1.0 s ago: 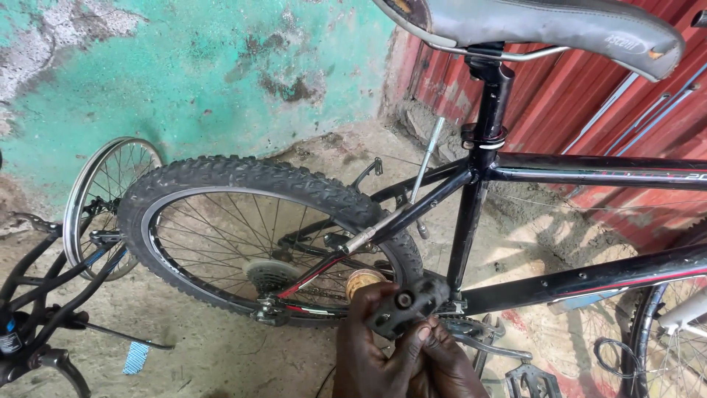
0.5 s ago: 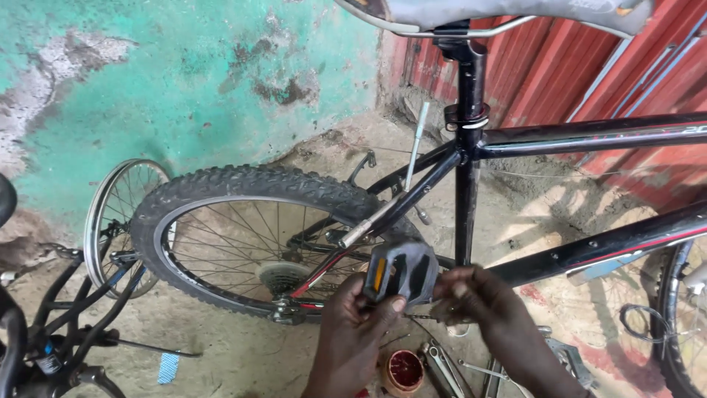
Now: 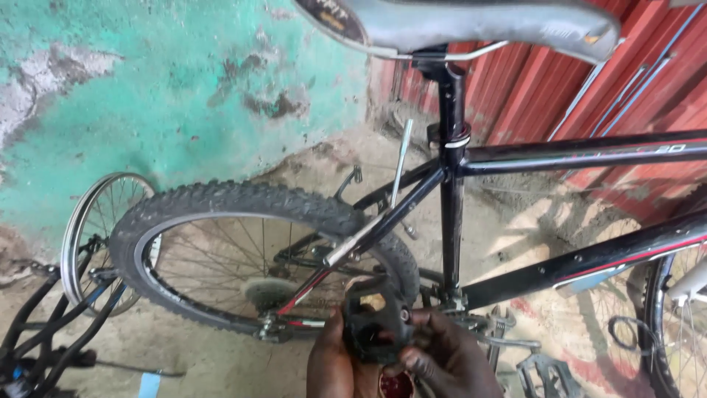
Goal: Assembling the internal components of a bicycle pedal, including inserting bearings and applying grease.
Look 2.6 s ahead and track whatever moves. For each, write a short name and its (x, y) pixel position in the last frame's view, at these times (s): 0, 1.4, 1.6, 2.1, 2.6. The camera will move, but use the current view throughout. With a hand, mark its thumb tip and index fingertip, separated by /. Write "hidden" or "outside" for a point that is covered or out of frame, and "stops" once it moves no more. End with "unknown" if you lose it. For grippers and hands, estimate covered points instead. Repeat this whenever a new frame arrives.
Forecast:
black plastic bicycle pedal with orange reflector: (376, 321) (365, 334) (343, 321) (306, 306) (311, 308)
left hand: (336, 299)/(380, 292) (328, 309)/(349, 306) (312, 308)/(333, 298) (281, 299)/(302, 282) (278, 295)/(299, 295)
right hand: (403, 344)/(398, 321) (406, 335)/(405, 330) (414, 299)/(412, 292) (321, 317)/(323, 305) (323, 326)/(321, 309)

